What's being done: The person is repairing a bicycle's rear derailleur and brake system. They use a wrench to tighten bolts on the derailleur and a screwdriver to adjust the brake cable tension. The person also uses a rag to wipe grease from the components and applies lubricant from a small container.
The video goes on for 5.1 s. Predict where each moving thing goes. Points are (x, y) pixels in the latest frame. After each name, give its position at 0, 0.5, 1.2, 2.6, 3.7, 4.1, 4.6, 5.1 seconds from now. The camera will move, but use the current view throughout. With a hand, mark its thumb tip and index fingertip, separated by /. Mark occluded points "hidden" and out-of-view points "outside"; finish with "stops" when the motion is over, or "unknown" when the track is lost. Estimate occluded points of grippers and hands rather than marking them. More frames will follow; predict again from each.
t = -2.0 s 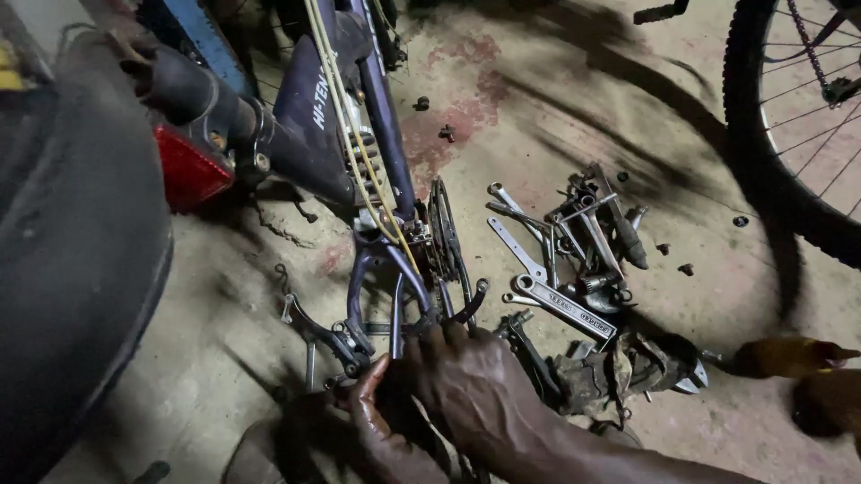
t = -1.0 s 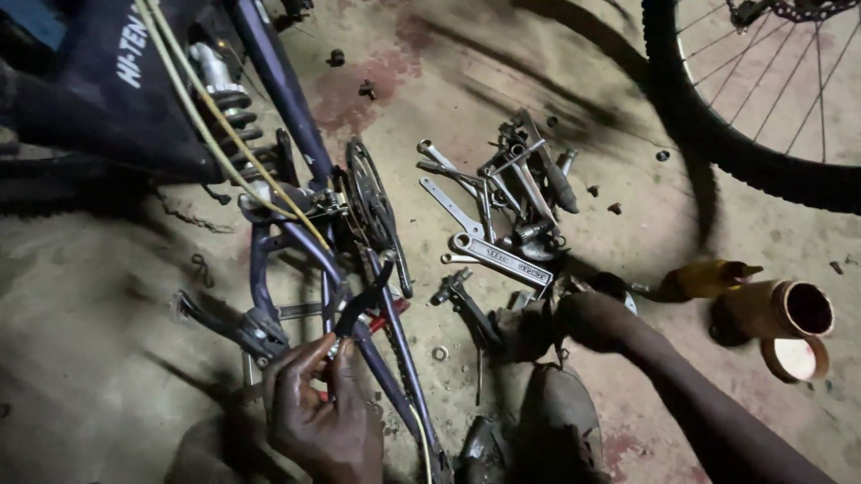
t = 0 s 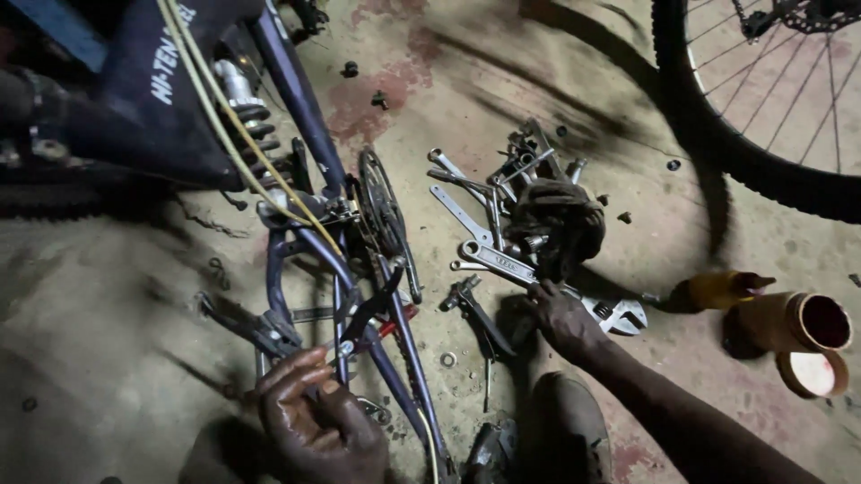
small silver socket wrench: hidden (501, 335) (288, 423) (331, 398) (330, 386) (317, 371) (303, 393) (319, 403)
left hand: (326, 383)/(318, 370) outside/(386, 458) (302, 470)/(287, 381) (323, 372)/(349, 384) (319, 361)/(347, 373) (323, 405)/(347, 397) (289, 460)/(298, 383) (297, 464)/(286, 370)
right hand: (537, 317)/(530, 308) (536, 347)/(521, 316) outside/(319, 476) (323, 428)/(324, 402) (322, 406)/(322, 383) (332, 417)/(340, 380) (303, 455)/(333, 440) (339, 416)/(357, 428)

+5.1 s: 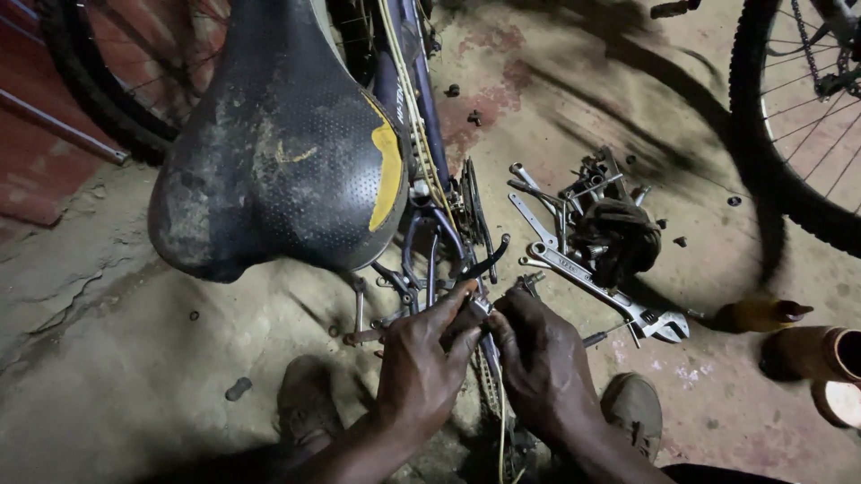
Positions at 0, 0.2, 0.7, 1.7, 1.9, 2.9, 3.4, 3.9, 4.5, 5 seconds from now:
small silver socket wrench: (482, 307) (483, 306) (496, 291) (483, 286) (479, 286) hidden hidden (470, 311) (474, 313) (473, 304)
left hand: (471, 337)/(465, 282) (475, 336)/(467, 277) (483, 323)/(489, 264) (473, 313)/(464, 286) (469, 312)/(452, 288) (480, 301)/(474, 290) (461, 297)/(471, 297) (454, 295)/(468, 290) (465, 317)/(467, 314) (466, 302)/(462, 306)
right hand: (493, 317)/(499, 330) (495, 314)/(492, 335) (520, 295)/(510, 326) (490, 305)/(493, 321) (485, 307)/(489, 319) (490, 311)/(491, 313) (478, 316)/(484, 330) (471, 319)/(464, 349) (479, 335)/(470, 313) (474, 317)/(474, 282)

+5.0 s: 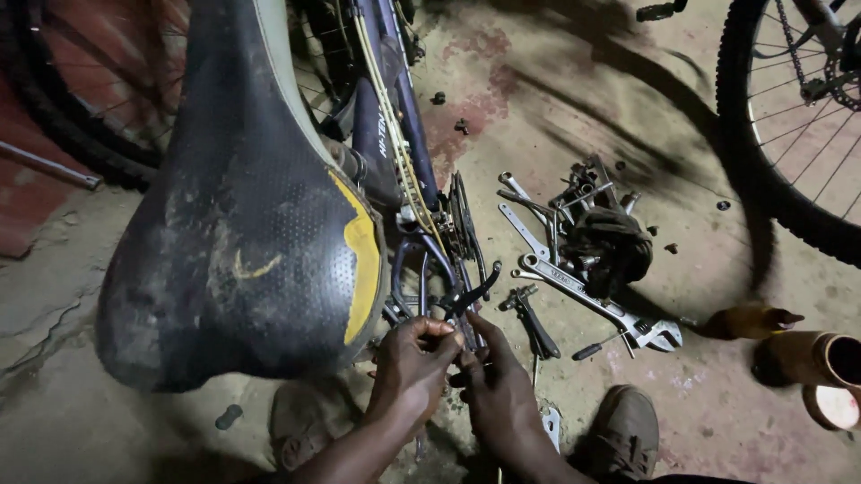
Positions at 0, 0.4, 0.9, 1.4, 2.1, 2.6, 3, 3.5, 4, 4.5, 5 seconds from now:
small silver socket wrench: (465, 343) (455, 364) (453, 363) (452, 355) (490, 373) (494, 405) (469, 416) (453, 419) (492, 355) (487, 365) (483, 386)
left hand: (459, 342)/(455, 346) (445, 342)/(441, 340) (446, 343)/(454, 340) (441, 328)/(447, 330) (429, 317)/(439, 322) (439, 324)/(438, 322) (439, 325)/(441, 324) (435, 341)/(433, 336) (435, 313)/(441, 322) (448, 316)/(437, 318) (448, 324)/(427, 329)
right hand: (467, 358)/(467, 318) (449, 369)/(444, 387) (453, 371)/(444, 379) (454, 361)/(445, 365) (492, 385)/(482, 385) (497, 422)/(486, 418) (471, 430)/(460, 428) (456, 435)/(446, 437) (501, 354)/(463, 373) (492, 370)/(455, 385) (479, 391)/(455, 406)

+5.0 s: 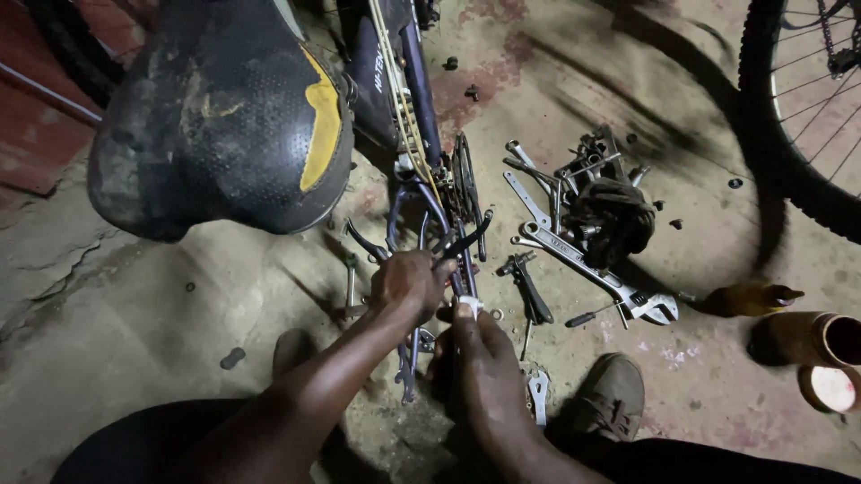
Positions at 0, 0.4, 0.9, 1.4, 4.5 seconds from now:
small silver socket wrench: (468, 307) (463, 322) (459, 324) (459, 328) (453, 334)
left hand: (444, 273)/(423, 277) (444, 256)/(425, 267) (454, 266)/(431, 259) (444, 260)/(427, 257) (433, 258)/(429, 280)
right hand: (464, 308)/(440, 326) (461, 322)/(434, 338) (453, 326)/(430, 339) (452, 330)/(430, 341) (446, 336)/(430, 344)

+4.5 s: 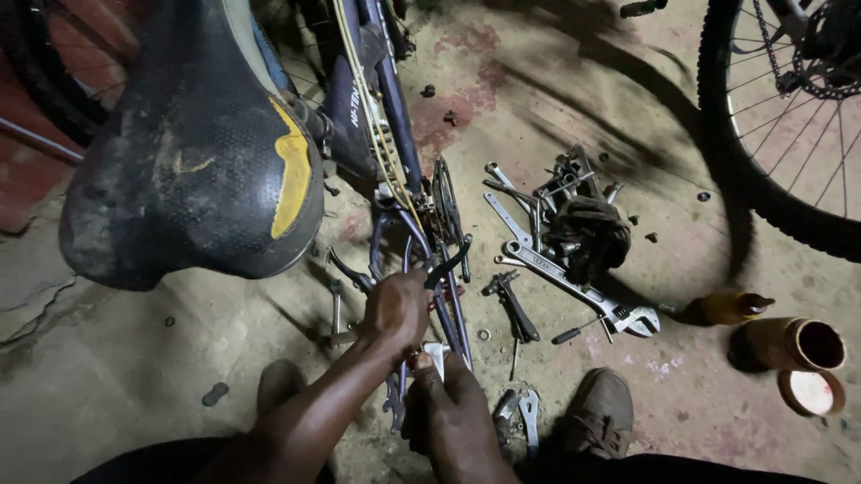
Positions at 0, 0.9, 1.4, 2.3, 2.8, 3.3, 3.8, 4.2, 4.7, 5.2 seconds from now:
small silver socket wrench: (435, 356) hidden hidden hidden hidden (419, 353) (415, 347) (420, 345) stops
left hand: (416, 281)/(412, 302) (404, 271)/(418, 292) (365, 249)/(379, 253) (398, 299)/(400, 322) (407, 297)/(411, 318) (410, 301)/(425, 311) (404, 294)/(426, 315) (409, 292)/(429, 311) (409, 290)/(429, 307) (415, 288)/(431, 303)
right hand: (427, 358)/(413, 368) (425, 298)/(422, 294) (499, 252)/(478, 251) (418, 335)/(397, 324) (456, 294)/(449, 299) (448, 296)/(434, 309) (455, 293)/(441, 303) stops

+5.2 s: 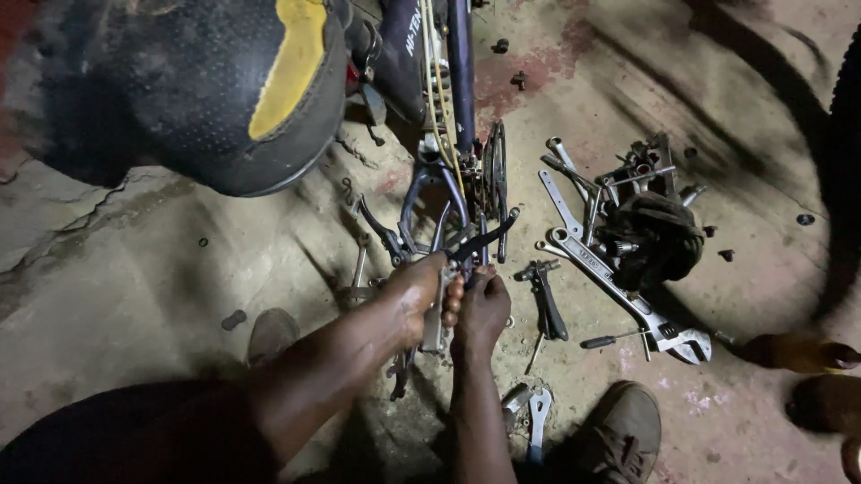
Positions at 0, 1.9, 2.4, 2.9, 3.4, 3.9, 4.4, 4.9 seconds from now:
small silver socket wrench: (436, 313) hidden hidden (411, 275) (416, 330) (433, 331) (410, 293) (431, 256)
curved black brake arm: (486, 238) (486, 238) (486, 238) (476, 239) (457, 234) (453, 232) (472, 241) (487, 256)
left hand: (440, 255)/(455, 275) (396, 275)/(408, 271) (417, 273)/(410, 268) (419, 268)/(411, 267) (448, 325)/(437, 334) (446, 335)/(434, 337) (434, 305)/(416, 305) (446, 265)/(451, 250)
right hand: (488, 266)/(467, 279) (484, 271)/(460, 290) (482, 271)/(466, 290) (515, 230)/(463, 225) (478, 200)/(462, 235) (480, 199)/(454, 224) (508, 221)/(488, 230) (459, 293)/(463, 288)

